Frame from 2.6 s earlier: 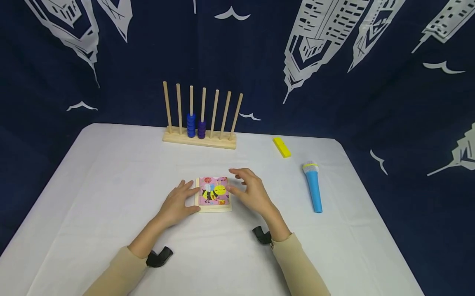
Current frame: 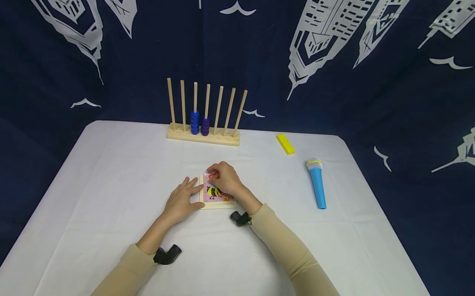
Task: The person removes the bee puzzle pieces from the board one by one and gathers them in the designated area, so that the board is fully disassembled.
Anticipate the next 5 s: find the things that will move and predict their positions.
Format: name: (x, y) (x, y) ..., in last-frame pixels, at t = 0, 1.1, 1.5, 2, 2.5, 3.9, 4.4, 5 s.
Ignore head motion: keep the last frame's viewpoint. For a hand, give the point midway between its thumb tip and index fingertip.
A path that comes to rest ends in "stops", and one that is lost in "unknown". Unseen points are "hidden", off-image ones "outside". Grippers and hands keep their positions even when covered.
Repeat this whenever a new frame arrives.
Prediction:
pink corner puzzle piece with red patch: (210, 176) (209, 176) (219, 171) (250, 165) (255, 167) hidden (255, 167) (255, 167)
right hand: (214, 176) (215, 175) (227, 167) (257, 161) (262, 163) (234, 163) (223, 167) (223, 169)

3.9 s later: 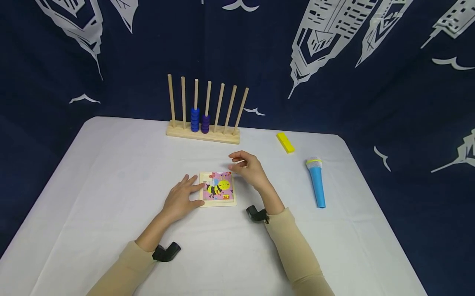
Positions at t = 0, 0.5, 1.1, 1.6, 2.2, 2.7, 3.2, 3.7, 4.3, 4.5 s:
pink edge puzzle piece: (217, 176) (217, 176) (217, 176) (217, 176) (216, 175) (216, 176) (216, 174) (243, 157) (267, 163) (267, 165)
right hand: (235, 162) (223, 165) (223, 168) (222, 171) (223, 175) (224, 174) (225, 171) (253, 156) (276, 160) (276, 162)

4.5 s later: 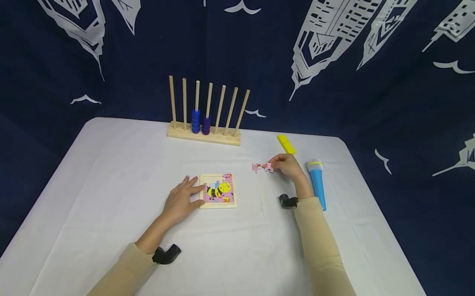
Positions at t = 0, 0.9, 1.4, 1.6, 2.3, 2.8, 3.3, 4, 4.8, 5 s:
right hand: (277, 164) (276, 160) (262, 160) (249, 164) (232, 169) (232, 171) (232, 174) (233, 178) (234, 176) (239, 172)

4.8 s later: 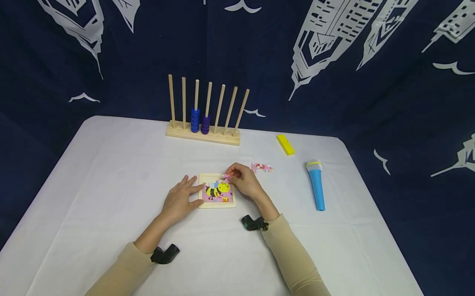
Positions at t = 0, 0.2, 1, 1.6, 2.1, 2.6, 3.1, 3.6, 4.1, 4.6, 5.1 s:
pink corner puzzle piece with yellow tab: (226, 177) (230, 174) (279, 167) stops
right hand: (233, 176) (238, 172) (286, 164) (286, 164) (280, 159) (245, 161) (221, 172) (215, 179) (214, 184) stops

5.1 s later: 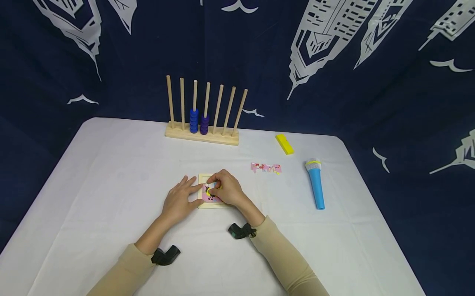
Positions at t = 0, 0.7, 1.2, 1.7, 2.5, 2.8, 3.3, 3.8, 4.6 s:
puzzle piece with bee tail: (208, 188) (208, 187) (209, 188) (209, 188) (229, 173) (255, 173) (256, 176) stops
right hand: (213, 188) (215, 186) (215, 185) (215, 185) (237, 169) (263, 170) (264, 173) (264, 165) (228, 177)

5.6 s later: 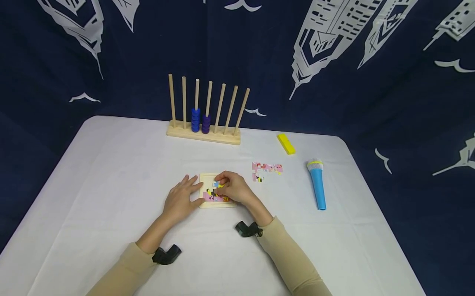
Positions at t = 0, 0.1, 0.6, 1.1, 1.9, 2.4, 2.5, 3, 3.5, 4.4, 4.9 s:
puzzle piece with blue wing and stripes: (217, 187) (217, 187) (218, 187) (217, 186) (217, 186) (217, 187) (218, 185) (229, 174) (269, 171) (270, 177) (269, 177)
right hand: (220, 186) (219, 187) (221, 188) (223, 189) (222, 188) (223, 183) (224, 181) (236, 168) (276, 165) (277, 172) (277, 166)

